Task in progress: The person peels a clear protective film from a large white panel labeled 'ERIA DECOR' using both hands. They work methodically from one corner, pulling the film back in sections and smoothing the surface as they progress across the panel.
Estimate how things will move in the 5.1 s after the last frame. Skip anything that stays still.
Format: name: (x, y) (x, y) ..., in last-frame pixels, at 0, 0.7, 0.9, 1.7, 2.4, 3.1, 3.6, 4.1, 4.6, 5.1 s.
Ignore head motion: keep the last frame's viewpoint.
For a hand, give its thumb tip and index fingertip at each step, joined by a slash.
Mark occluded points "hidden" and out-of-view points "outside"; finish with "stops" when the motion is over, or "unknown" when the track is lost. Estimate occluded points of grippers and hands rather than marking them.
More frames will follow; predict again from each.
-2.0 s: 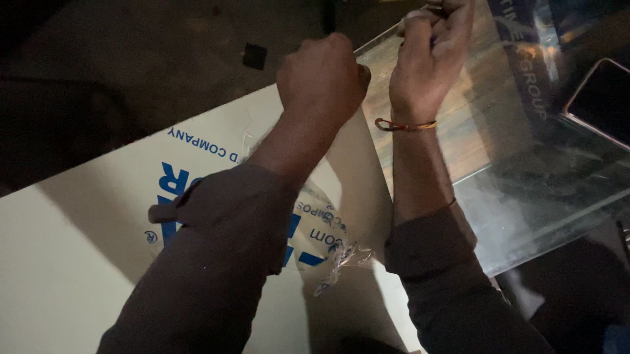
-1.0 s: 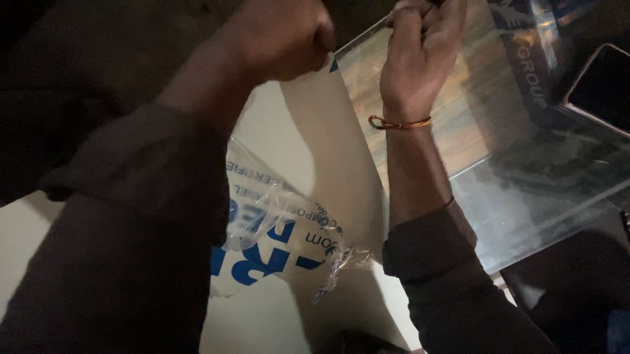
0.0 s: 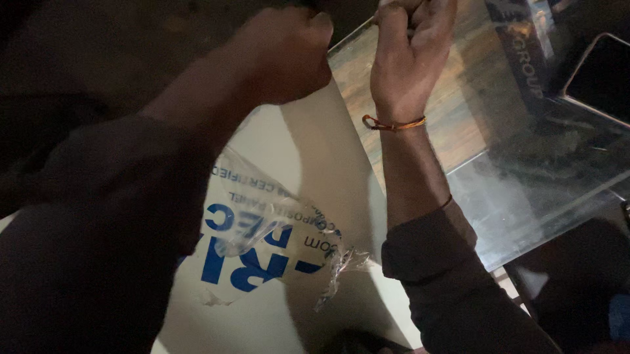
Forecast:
left hand: (318, 58)/(315, 39) (321, 37)/(318, 44) (321, 47)/(313, 55) (316, 63)/(319, 47) (320, 69)/(316, 57) (333, 67)/(316, 56) (322, 70)/(335, 51) (302, 65)/(297, 61) (335, 80)/(321, 75) (318, 77)/(308, 75)
right hand: (394, 4)/(402, 5) outside/(400, 8) outside/(401, 16) outside/(397, 9) (395, 4)/(401, 7) outside/(401, 6) outside/(398, 23) outside/(399, 21) outside/(403, 10) outside/(402, 15)

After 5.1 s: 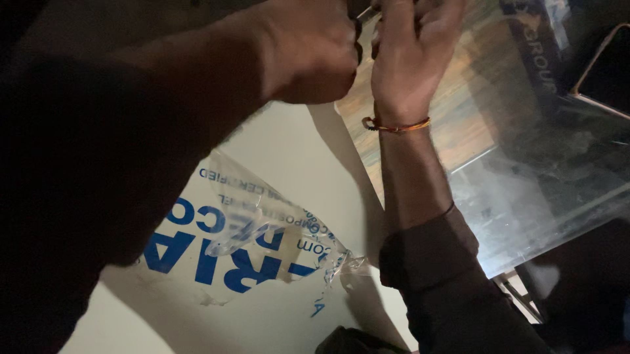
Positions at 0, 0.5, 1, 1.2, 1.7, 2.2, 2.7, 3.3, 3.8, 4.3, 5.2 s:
clear protective film with blue lettering: (236, 226) (236, 226) (236, 226) (236, 226) (236, 226) (236, 226) (236, 226) (236, 226) (212, 234) (195, 224) (199, 233)
large white panel: (179, 265) (179, 265) (179, 265) (179, 265) (179, 265) (179, 264) (182, 274) (128, 284) (124, 276) (129, 278) (134, 281)
left hand: (308, 75)/(297, 73) (326, 67)/(320, 57) (297, 67)/(290, 61) (323, 69)/(310, 57) (310, 57)/(294, 51) (266, 77)/(263, 64) (246, 88)/(241, 82) (121, 168)/(110, 163) (69, 198)/(73, 193) (67, 150)/(53, 137) (178, 140)/(179, 142)
right hand: outside/(394, 7) outside/(394, 11) outside outside/(398, 1) (333, 50)/(339, 20) (320, 76)/(324, 48) (320, 76)/(326, 54) (323, 77)/(318, 45) (198, 121)/(199, 106) (200, 129)/(200, 128) (211, 140)/(200, 129)

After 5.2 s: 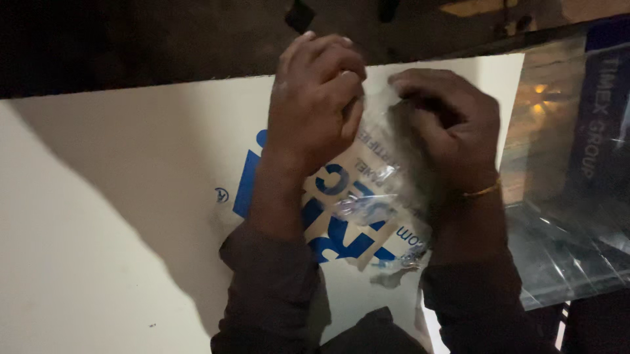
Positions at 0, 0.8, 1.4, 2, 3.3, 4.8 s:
clear protective film with blue lettering: (345, 192) (347, 197) (339, 200) (327, 210) (308, 222) (290, 202)
large white panel: (226, 218) (227, 217) (224, 216) (218, 219) (177, 244) (180, 237)
left hand: (357, 90)/(357, 92) (345, 117)/(355, 118) (197, 65)/(221, 41) (191, 70)/(215, 47) (320, 138)/(301, 144) (272, 178)/(228, 125)
right hand: (414, 105)/(410, 91) (363, 138)/(363, 134) (357, 180)/(352, 186) (352, 207)/(358, 216) (308, 145)/(306, 131) (314, 202)/(332, 185)

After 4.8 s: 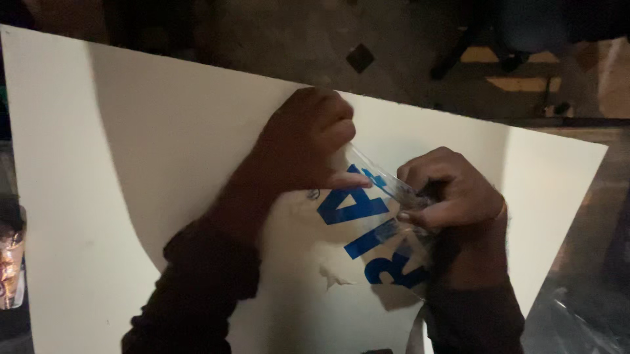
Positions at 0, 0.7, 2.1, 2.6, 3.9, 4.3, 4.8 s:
clear protective film with blue lettering: (379, 216) (369, 215) (364, 214) (358, 214) (366, 218) stops
left hand: (374, 190)/(352, 136) (361, 182)/(336, 150) (296, 140)/(297, 129) (292, 152)/(290, 148) (251, 148)/(270, 100) (257, 151)/(260, 114) (257, 150)/(277, 83)
right hand: (409, 220)/(423, 209) (413, 213)/(418, 208) (410, 200)/(422, 199) (417, 192)/(421, 201) (407, 206)/(417, 206) stops

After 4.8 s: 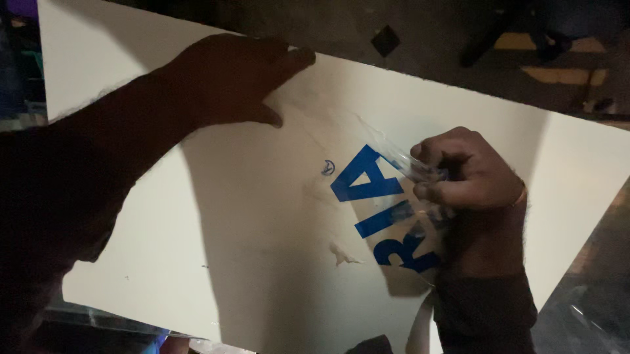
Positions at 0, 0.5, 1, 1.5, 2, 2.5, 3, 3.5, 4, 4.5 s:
clear protective film with blue lettering: (382, 197) (384, 200) (385, 201) (381, 202) (380, 202) (375, 195) (370, 199) (378, 191) (373, 196) (393, 211)
left hand: (277, 122)/(303, 53) (251, 89)/(258, 78) (257, 110)/(261, 89) (303, 116)/(299, 100) (300, 134)/(296, 123) (306, 135)/(298, 132) (299, 120)/(299, 112) (321, 146)/(321, 156) (292, 140)/(298, 145) (388, 258)/(374, 232)
right hand: (424, 189)/(435, 188) (425, 187)/(441, 186) (425, 184)/(434, 183) (424, 186)/(434, 185) (430, 188)/(439, 190) (439, 180)/(445, 181) (431, 174)/(439, 173) (387, 186)/(399, 106) (412, 186)/(393, 194) (408, 153)/(385, 154)

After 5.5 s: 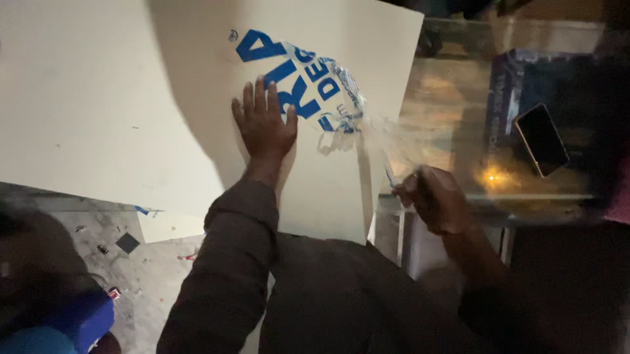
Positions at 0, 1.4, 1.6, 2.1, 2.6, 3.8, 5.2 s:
clear protective film with blue lettering: (305, 87) (304, 84) (301, 82) (297, 77) (303, 80) (284, 60) (294, 90)
left hand: (291, 108)/(270, 83) (350, 120)/(338, 125) (342, 118)/(332, 126) (335, 115)/(326, 125) (335, 125)/(331, 127) (302, 105)/(298, 87) (298, 78)/(291, 85)
right hand: (405, 185)/(407, 180) (353, 159)/(371, 135) (349, 147)/(357, 141) (370, 113)/(376, 103) (352, 84)/(369, 82) (294, 93)/(303, 89) (339, 123)/(332, 119)

